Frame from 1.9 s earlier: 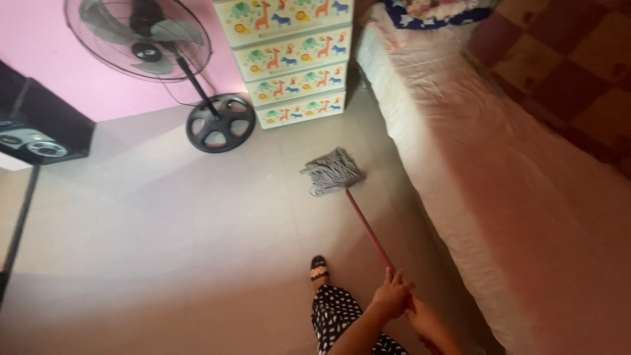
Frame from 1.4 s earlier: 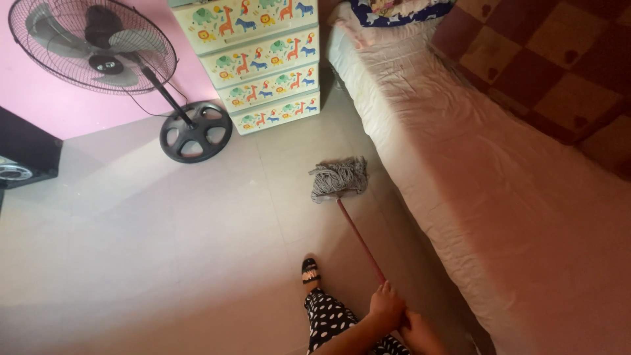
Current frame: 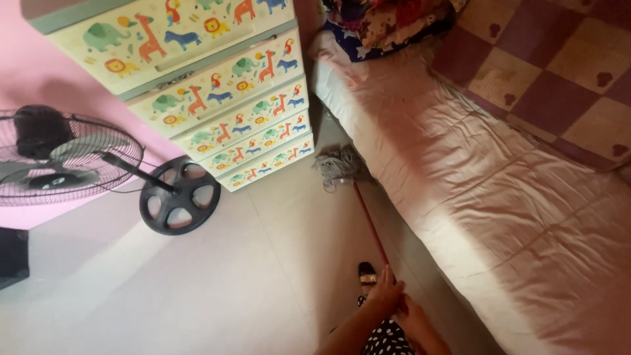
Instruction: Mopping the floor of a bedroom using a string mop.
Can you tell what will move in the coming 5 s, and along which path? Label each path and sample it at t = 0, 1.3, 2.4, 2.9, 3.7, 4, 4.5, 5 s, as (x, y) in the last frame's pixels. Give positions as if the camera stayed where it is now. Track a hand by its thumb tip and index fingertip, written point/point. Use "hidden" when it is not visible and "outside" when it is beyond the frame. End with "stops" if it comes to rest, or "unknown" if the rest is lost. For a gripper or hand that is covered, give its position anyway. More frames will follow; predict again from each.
gray string mop with red handle: (367, 215) (352, 246) outside (425, 321) (427, 261) (489, 309) (480, 314) (401, 277)
left hand: (396, 305)/(399, 286) (391, 331)/(393, 313) outside outside (477, 296)/(474, 289) (559, 337)/(553, 335) (559, 322)/(539, 328) (445, 284)/(444, 280)
right hand: (388, 306)/(393, 296) (386, 349)/(385, 328) outside outside (523, 325)/(505, 312) outside outside (499, 309)/(477, 300)

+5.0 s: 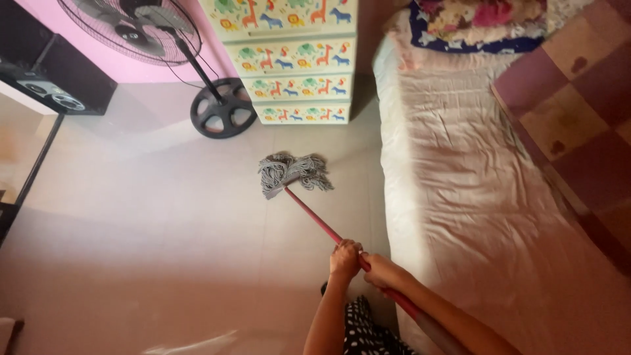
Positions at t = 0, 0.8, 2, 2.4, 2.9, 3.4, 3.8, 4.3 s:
gray string mop with red handle: (317, 220) (299, 187) (193, 169) (191, 185) (198, 158) (239, 199) (202, 212) (95, 201)
left hand: (358, 254)/(360, 252) (352, 218)/(352, 219) (247, 173)/(248, 173) (245, 187)/(244, 188) (244, 134)/(242, 140) (277, 180)/(274, 185) (245, 204)/(241, 203) (151, 180)/(142, 178)
right hand: (370, 277)/(361, 264) (366, 236)/(360, 223) (247, 172)/(242, 172) (240, 201)/(245, 194) (251, 152)/(258, 148) (281, 191)/(284, 188) (256, 200)/(257, 202) (136, 171)/(137, 176)

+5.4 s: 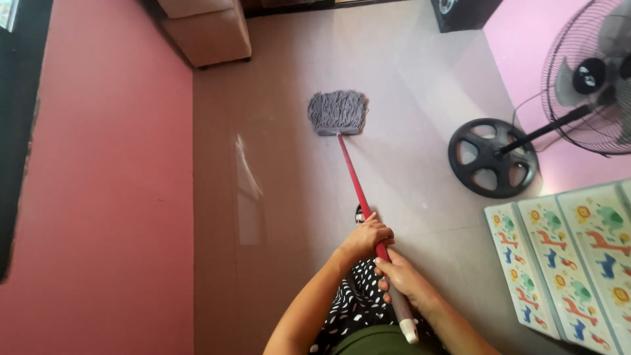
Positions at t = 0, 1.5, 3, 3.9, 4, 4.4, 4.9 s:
gray string mop with red handle: (357, 186) (379, 47) (358, 22) (356, 76) (351, 75) (355, 80) (326, 49)
left hand: (393, 241)/(387, 241) (411, 95)/(408, 93) (391, 77)/(390, 79) (397, 114)/(399, 111) (391, 116)/(390, 113) (400, 124)/(400, 125) (369, 88)/(372, 88)
right hand: (376, 259)/(371, 253) (401, 83)/(402, 87) (390, 61)/(386, 66) (389, 125)/(391, 118) (382, 124)/(386, 118) (404, 123)/(394, 119) (364, 77)/(361, 81)

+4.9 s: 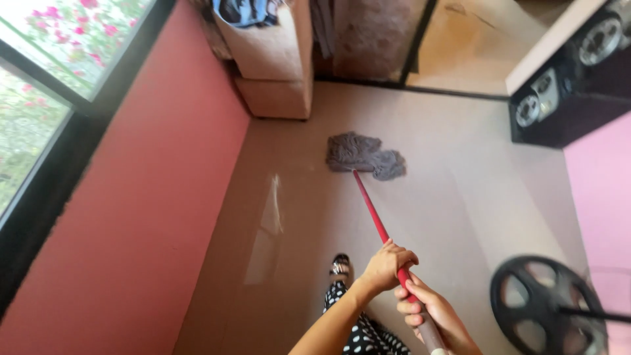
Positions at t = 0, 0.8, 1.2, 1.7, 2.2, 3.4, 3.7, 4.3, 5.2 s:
gray string mop with red handle: (373, 211) (370, 227) (364, 216) (329, 120) (330, 126) (325, 165) (336, 160) (329, 308) (306, 346)
left hand: (411, 264)/(415, 263) (418, 307)/(412, 305) (403, 281)/(400, 282) (344, 171)/(345, 174) (344, 181)/(343, 183) (341, 216)/(342, 216) (356, 217)/(349, 215) outside outside
right hand: (406, 280)/(401, 280) (413, 329)/(407, 308) (396, 303)/(394, 278) (327, 170)/(329, 162) (326, 185)/(329, 190) (322, 218)/(317, 225) (338, 214)/(334, 220) outside outside

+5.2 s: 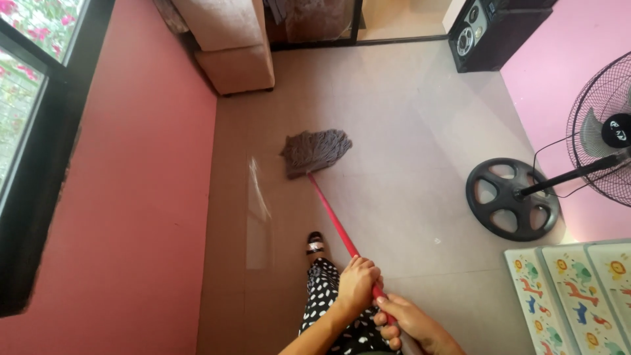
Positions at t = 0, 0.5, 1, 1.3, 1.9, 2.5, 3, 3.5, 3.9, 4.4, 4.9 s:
gray string mop with red handle: (334, 219) (313, 169) (294, 139) (297, 185) (285, 193) (206, 134) (194, 121) (195, 95) (195, 100) (195, 88) (201, 140)
left hand: (381, 277)/(374, 283) (355, 216)/(353, 221) (331, 185)/(326, 191) (354, 226)/(347, 232) (342, 230)/(333, 239) (241, 180)/(239, 182) (234, 168)/(234, 172) (232, 136)/(230, 138) (232, 144)/(230, 149) (233, 127)/(237, 131) (245, 191)/(240, 191)
right hand: (377, 296)/(375, 303) (348, 220)/(348, 230) (321, 204)/(318, 198) (352, 255)/(350, 249) (333, 248)/(338, 249) (219, 186)/(225, 188) (203, 171)/(208, 171) (209, 132)/(212, 135) (211, 145)/(216, 149) (211, 121)/(216, 126) (219, 195)/(223, 196)

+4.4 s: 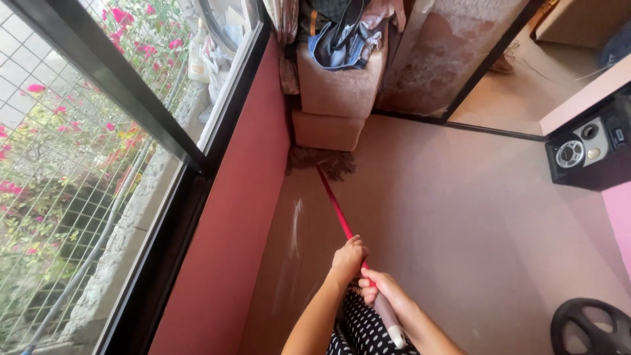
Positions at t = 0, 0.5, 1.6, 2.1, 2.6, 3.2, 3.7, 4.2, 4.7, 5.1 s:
gray string mop with red handle: (336, 207) (340, 282) outside outside outside (453, 348) (442, 299) (461, 201) (468, 192) (472, 157)
left hand: (363, 255)/(365, 260) outside/(369, 354) outside outside outside outside outside (472, 251)/(477, 253) (487, 252)/(487, 250) (479, 206)/(481, 206)
right hand: (360, 268)/(366, 277) outside outside outside outside outside outside (489, 257)/(478, 263) (501, 257)/(490, 263) (499, 196)/(493, 204)

